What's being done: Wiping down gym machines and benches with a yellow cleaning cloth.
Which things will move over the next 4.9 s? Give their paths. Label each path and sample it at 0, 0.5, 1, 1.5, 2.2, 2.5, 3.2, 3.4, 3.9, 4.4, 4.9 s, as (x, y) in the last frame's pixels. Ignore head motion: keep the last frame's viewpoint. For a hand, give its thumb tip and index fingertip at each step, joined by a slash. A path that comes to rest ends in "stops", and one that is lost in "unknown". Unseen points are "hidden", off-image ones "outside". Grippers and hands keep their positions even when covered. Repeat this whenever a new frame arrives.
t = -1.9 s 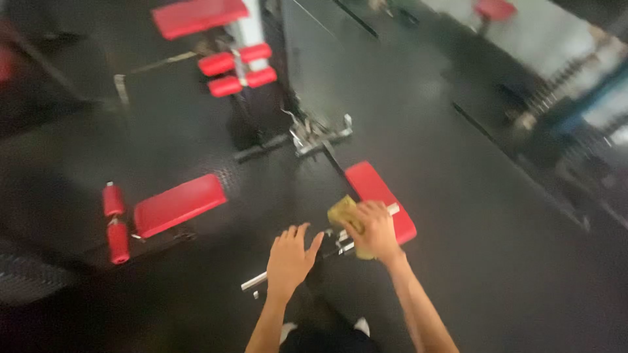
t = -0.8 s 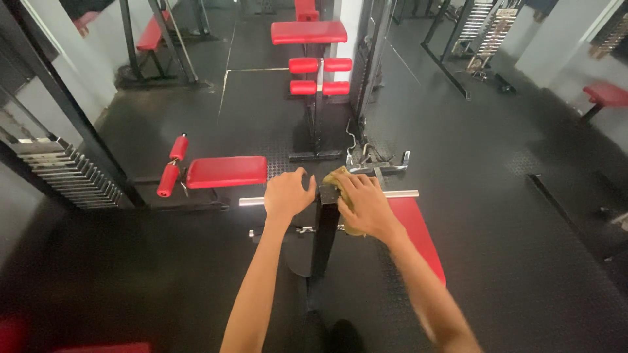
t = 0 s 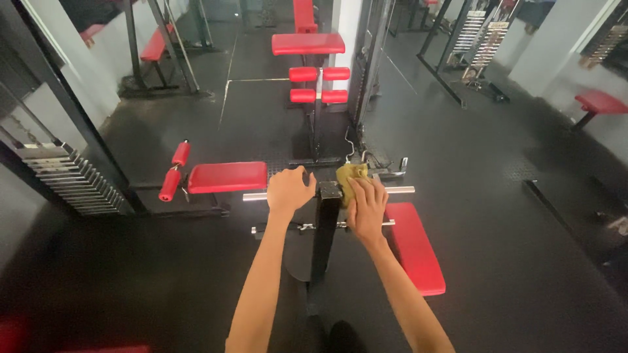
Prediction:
yellow cleaning cloth: (351, 181) (348, 197) (350, 200) (356, 180) (357, 206) (351, 195) (376, 188) (374, 194) (363, 190) (364, 202) (355, 188)
right hand: (351, 199)/(346, 179) (349, 210)/(349, 179) (354, 207)/(346, 184) (346, 212)/(348, 179) (354, 214)/(356, 191) (351, 205)/(353, 190) (378, 206)/(382, 178) (380, 207)/(377, 183) (375, 210)/(363, 179) (366, 202)/(357, 183) (358, 204)/(351, 182)

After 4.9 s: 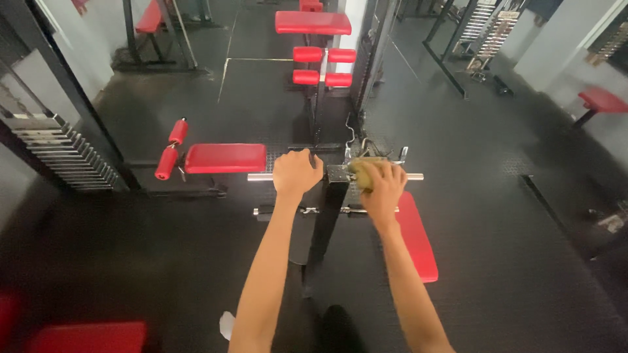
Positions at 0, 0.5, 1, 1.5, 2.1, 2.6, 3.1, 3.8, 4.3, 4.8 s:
yellow cleaning cloth: (364, 173) (365, 174) (361, 182) (362, 181) (357, 180) (357, 174) (358, 176) (358, 178) (399, 179) (368, 176)
left hand: (312, 158)/(304, 164) (315, 160)/(305, 166) (303, 156)/(296, 157) (291, 155)/(285, 162) stops
right hand: (366, 189)/(361, 166) (372, 195)/(350, 171) (365, 194)/(341, 164) (365, 195)/(343, 167) (362, 195)/(350, 162) (356, 197)/(337, 164) (350, 202)/(350, 161) (354, 194)/(351, 164) (401, 191)/(398, 167) (367, 195)/(363, 162)

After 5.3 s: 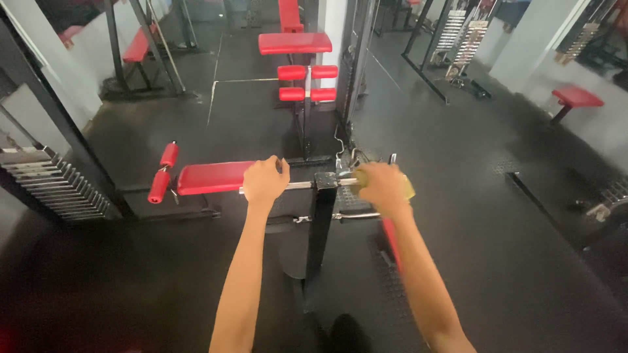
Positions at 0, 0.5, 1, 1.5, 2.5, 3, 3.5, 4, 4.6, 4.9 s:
yellow cleaning cloth: (381, 181) (376, 176) (357, 183) (377, 180) (358, 189) (382, 181) (382, 183) (353, 221) (364, 218) (374, 220)
right hand: (368, 192)/(359, 173) (379, 195)/(373, 168) (349, 199)/(342, 171) (375, 191)/(373, 169) (349, 193)/(359, 173) (374, 185)/(386, 168) (381, 209)/(382, 162) (357, 246)/(356, 203) (367, 229)/(371, 196) (373, 232)/(374, 200)

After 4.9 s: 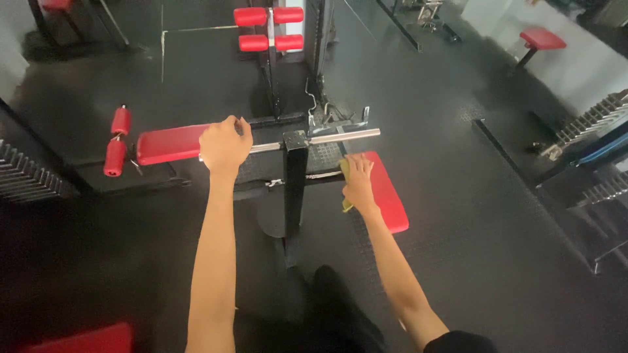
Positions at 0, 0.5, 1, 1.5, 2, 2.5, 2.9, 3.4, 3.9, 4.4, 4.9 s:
yellow cleaning cloth: (347, 177) (350, 172) (351, 184) (253, 187) (249, 198) (251, 199) (247, 206) (240, 195) (257, 203) (293, 207) (304, 167)
black foam bar sleeve: (248, 190) (248, 190) (248, 190) (227, 193) (208, 196) (200, 189) (205, 195) (207, 199) (251, 200) (256, 193) (255, 194)
left hand: (238, 122)/(236, 131) (237, 122)/(236, 133) (237, 123)/(234, 134) (234, 124)/(232, 136) (231, 122)/(230, 135) (231, 121)/(231, 134) (231, 121)/(232, 132) (191, 194)/(192, 188) (234, 194)/(233, 190) (252, 188)/(241, 200) (235, 186)/(261, 176)
right hand: (348, 189)/(347, 157) (339, 187)/(336, 160) (346, 181)/(373, 167) (253, 213)/(246, 176) (240, 214)/(239, 185) (221, 199)/(226, 184) (227, 197)/(239, 187) (243, 205)/(227, 179) (272, 209)/(246, 184) (306, 214)/(303, 190) (281, 175)/(328, 154)

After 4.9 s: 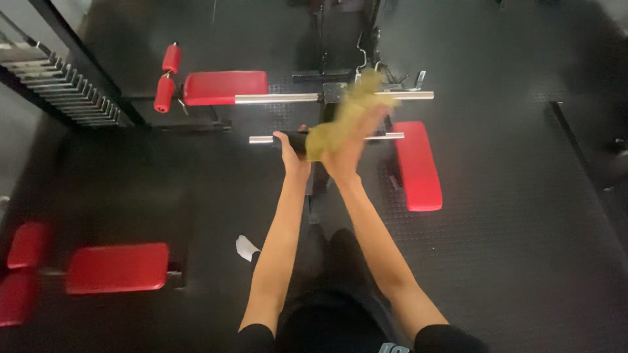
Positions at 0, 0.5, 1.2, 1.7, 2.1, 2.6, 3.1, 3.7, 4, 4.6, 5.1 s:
yellow cleaning cloth: (345, 118) (328, 98) (326, 100) (324, 136) (330, 111) (334, 103) (325, 105) (330, 105) (324, 83) (333, 133) (324, 107)
left hand: (273, 131)/(300, 126) (296, 124)/(265, 142) (269, 125)/(245, 122) (279, 49)/(272, 48) (285, 64)/(278, 72) (284, 70)/(278, 78) (283, 66)/(276, 73) (283, 67)/(277, 80) stops
right hand: (320, 124)/(374, 106) (312, 116)/(310, 91) (313, 120)/(310, 95) (309, 148)/(328, 123) (298, 88)/(321, 82) (304, 83)/(327, 86) (306, 77)/(325, 86) (296, 88)/(322, 83) (317, 85)/(329, 52) (326, 145)/(328, 124) (303, 85)/(309, 65)

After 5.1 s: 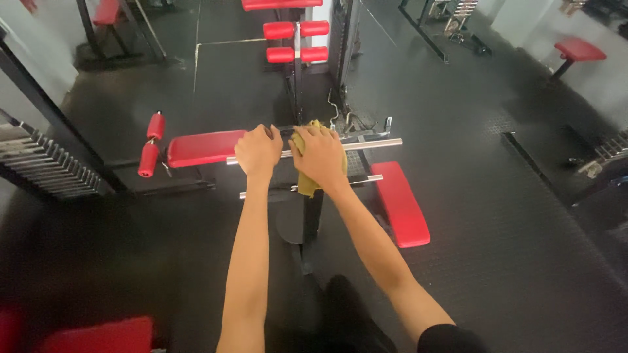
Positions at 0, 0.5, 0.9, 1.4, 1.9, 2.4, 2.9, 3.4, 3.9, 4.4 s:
yellow cleaning cloth: (312, 162) (313, 156) (312, 163) (315, 163) (317, 157) (315, 143) (315, 155) (306, 165) (306, 169) (318, 162)
right hand: (290, 144)/(295, 127) (287, 150)/(304, 145) (287, 134)/(306, 145) (293, 143)/(310, 144) (294, 134)/(311, 135) (295, 151)/(301, 134) (286, 153)/(305, 148) (293, 141)/(303, 137) (286, 149)/(299, 131) (291, 151)/(309, 154)

